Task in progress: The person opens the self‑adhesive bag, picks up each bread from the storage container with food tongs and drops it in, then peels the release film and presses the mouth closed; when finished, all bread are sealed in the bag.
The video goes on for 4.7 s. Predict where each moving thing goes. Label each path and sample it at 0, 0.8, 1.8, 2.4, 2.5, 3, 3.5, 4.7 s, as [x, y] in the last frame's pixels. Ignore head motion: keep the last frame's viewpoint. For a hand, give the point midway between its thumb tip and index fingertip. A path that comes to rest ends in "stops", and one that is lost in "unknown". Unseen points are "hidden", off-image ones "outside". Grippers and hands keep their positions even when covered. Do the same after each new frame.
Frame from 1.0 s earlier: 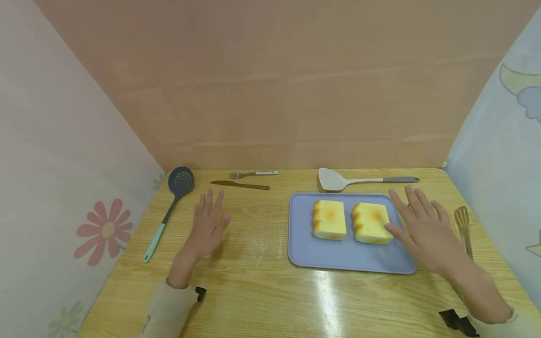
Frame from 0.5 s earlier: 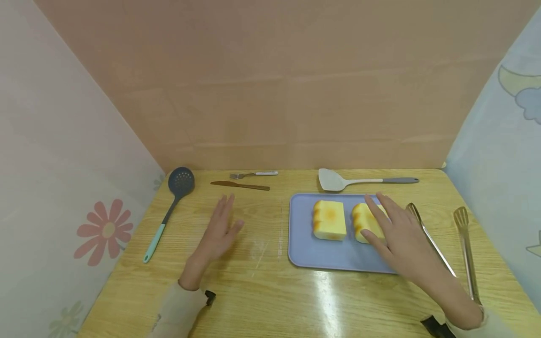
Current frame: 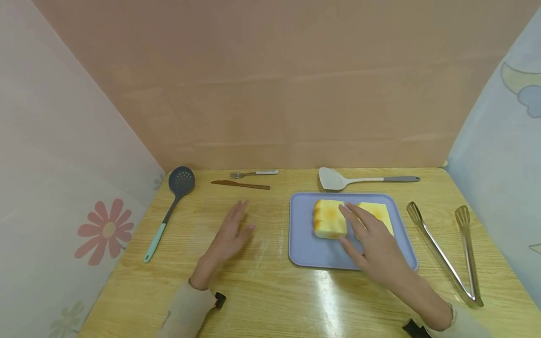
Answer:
left hand: [253, 213] [266, 222] [269, 221] [267, 222] [267, 221] [263, 215] stops
right hand: [346, 224] [303, 243] [281, 249] [281, 252] [281, 251] [281, 249] [284, 243] [357, 223]

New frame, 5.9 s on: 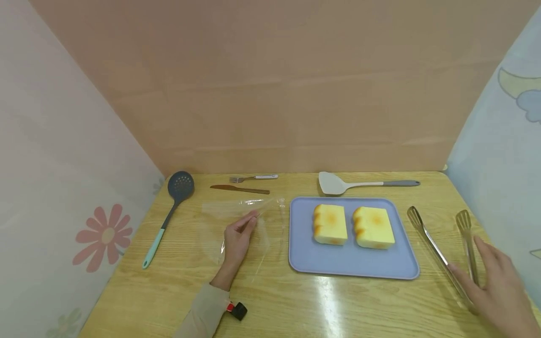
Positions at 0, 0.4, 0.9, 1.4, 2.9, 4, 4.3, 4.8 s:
metal food tongs: [455, 260] [455, 260] [454, 259] [457, 255] [429, 235] [395, 224] [386, 222] [376, 220]
right hand: [474, 249] [465, 255] [462, 257] [471, 261] [443, 234] [395, 229] [388, 226] [380, 225]

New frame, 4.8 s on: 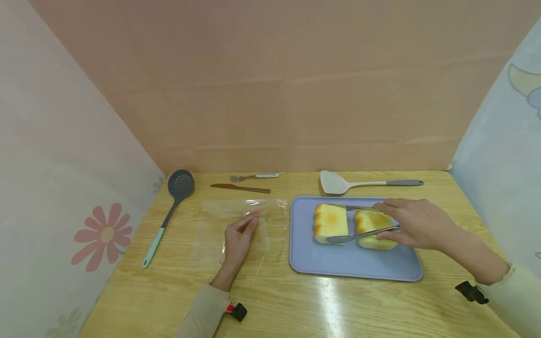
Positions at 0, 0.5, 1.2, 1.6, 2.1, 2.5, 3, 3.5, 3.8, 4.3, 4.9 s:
metal food tongs: [379, 221] [376, 222] [343, 224] [331, 230] [327, 232] [320, 230] [313, 229] [314, 232] stops
yellow bread slice with browned crust: [330, 223] [327, 223] [296, 214] [286, 217] [285, 219] [280, 222] [272, 225] [269, 229] [266, 231] [263, 229] [262, 230]
right hand: [382, 225] [380, 227] [345, 225] [333, 234] [329, 235] [323, 237] [316, 234] [315, 239] [314, 239] [310, 241] [309, 239]

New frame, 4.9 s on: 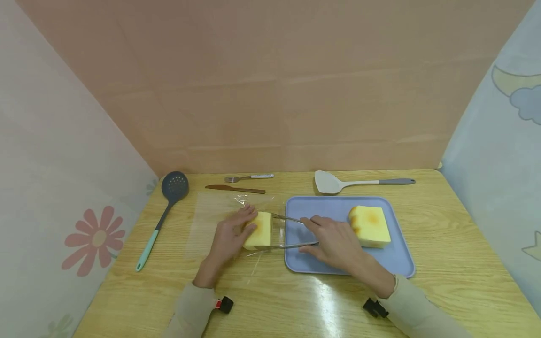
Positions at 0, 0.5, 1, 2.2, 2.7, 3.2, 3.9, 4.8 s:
yellow bread slice with browned crust: [257, 231] [255, 226] [255, 230] [252, 228] [256, 228] [254, 230] [250, 235] [247, 235]

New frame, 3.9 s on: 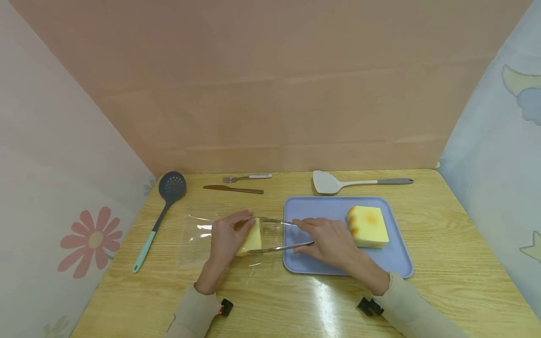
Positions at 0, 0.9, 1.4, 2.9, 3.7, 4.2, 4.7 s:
yellow bread slice with browned crust: [248, 236] [244, 236] [245, 239] [245, 230] [244, 233] [240, 231] [239, 226]

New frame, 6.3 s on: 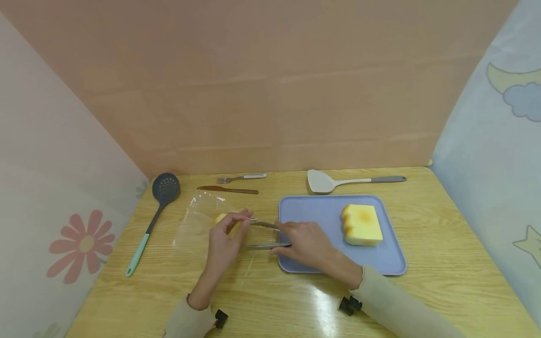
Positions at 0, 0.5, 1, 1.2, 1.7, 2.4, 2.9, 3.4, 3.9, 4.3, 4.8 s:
metal food tongs: [276, 237] [273, 236] [271, 237] [271, 237] [276, 237] [284, 236] [296, 235] [304, 233] [317, 231] [332, 228] [353, 224]
right hand: [276, 241] [273, 243] [271, 244] [272, 244] [277, 244] [286, 244] [296, 242] [306, 239] [319, 235] [333, 232] [357, 227]

